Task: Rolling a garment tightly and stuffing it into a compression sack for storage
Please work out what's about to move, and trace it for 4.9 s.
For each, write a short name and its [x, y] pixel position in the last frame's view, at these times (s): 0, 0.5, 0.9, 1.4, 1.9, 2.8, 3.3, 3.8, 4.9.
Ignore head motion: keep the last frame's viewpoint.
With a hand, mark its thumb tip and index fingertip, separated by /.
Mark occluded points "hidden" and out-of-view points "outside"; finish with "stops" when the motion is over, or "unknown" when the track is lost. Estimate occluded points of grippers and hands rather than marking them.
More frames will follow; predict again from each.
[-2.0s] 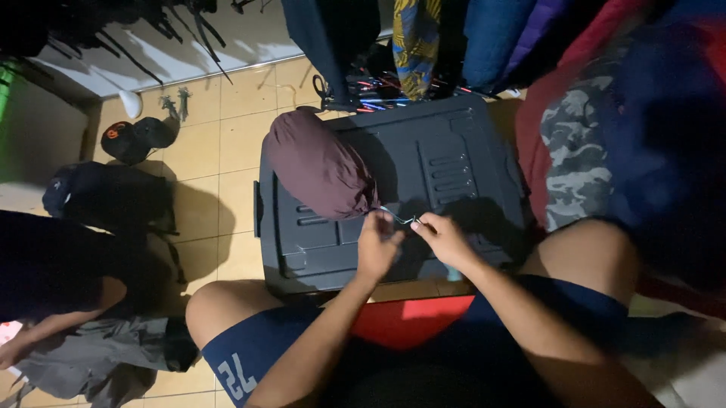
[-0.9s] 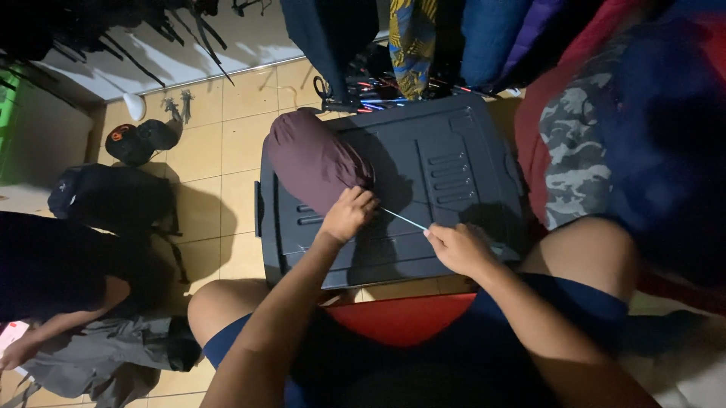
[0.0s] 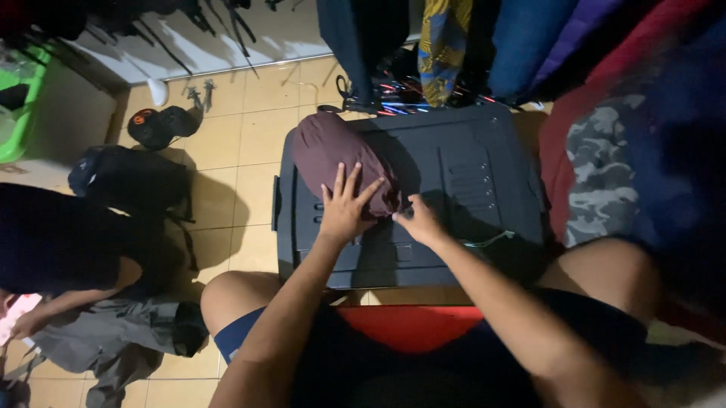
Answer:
mauve drawstring stuff sack: [344, 164] [343, 168] [346, 170] [343, 169] [350, 162] [365, 155] [363, 159] stops
left hand: [372, 225]/[385, 180] [371, 216]/[380, 206] [400, 233]/[387, 229] [365, 216]/[343, 208] [362, 209]/[353, 188] [387, 243]/[390, 256] [389, 236]/[393, 241] [398, 233]/[397, 232] [389, 233]/[389, 232]
right hand: [393, 218]/[405, 202] [387, 227]/[388, 230] [423, 249]/[417, 257] [388, 222]/[396, 215] [379, 210]/[382, 223] [400, 217]/[398, 220] [403, 246]/[401, 248] [403, 246]/[404, 246] [401, 231]/[398, 229]

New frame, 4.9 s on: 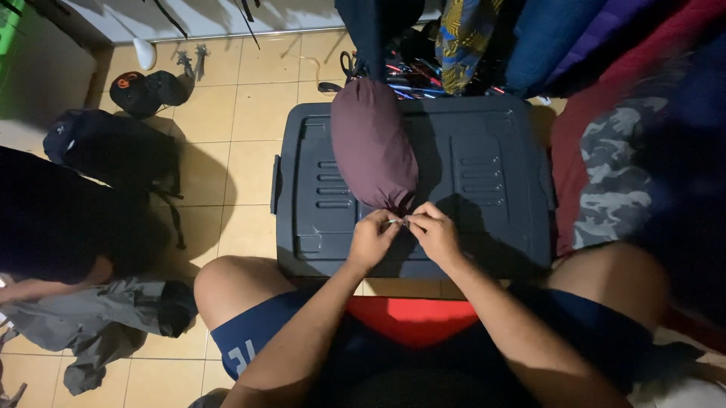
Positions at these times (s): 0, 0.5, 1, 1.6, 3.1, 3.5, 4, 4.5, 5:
left hand: [399, 223]/[399, 222] [414, 235]/[413, 207] [410, 222]/[411, 212] [401, 217]/[404, 210] [417, 217]/[418, 208] [406, 217]/[403, 212] [412, 217]/[408, 214] [411, 216]/[408, 216] [403, 221]/[404, 210]
right hand: [409, 221]/[406, 219] [415, 215]/[413, 211] [422, 214]/[420, 211] [432, 210]/[428, 204] [435, 204]/[432, 201] [437, 204]/[433, 201] [434, 206]/[429, 204] [438, 205]/[433, 202] [434, 211]/[430, 210]

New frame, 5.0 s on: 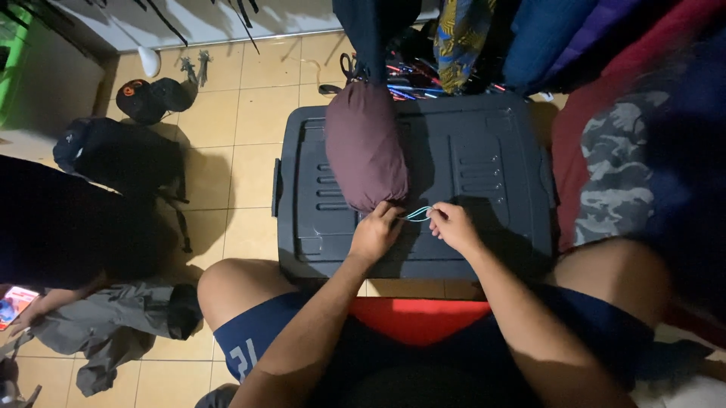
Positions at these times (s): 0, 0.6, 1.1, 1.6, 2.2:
left hand: [402, 222]/[402, 211] [384, 219]/[374, 226] [385, 214]/[386, 219] [378, 214]/[380, 217] [362, 212]/[369, 215]
right hand: [432, 212]/[429, 210] [400, 226]/[403, 209] [397, 220]/[396, 214] [401, 222]/[403, 218] [390, 222]/[391, 220]

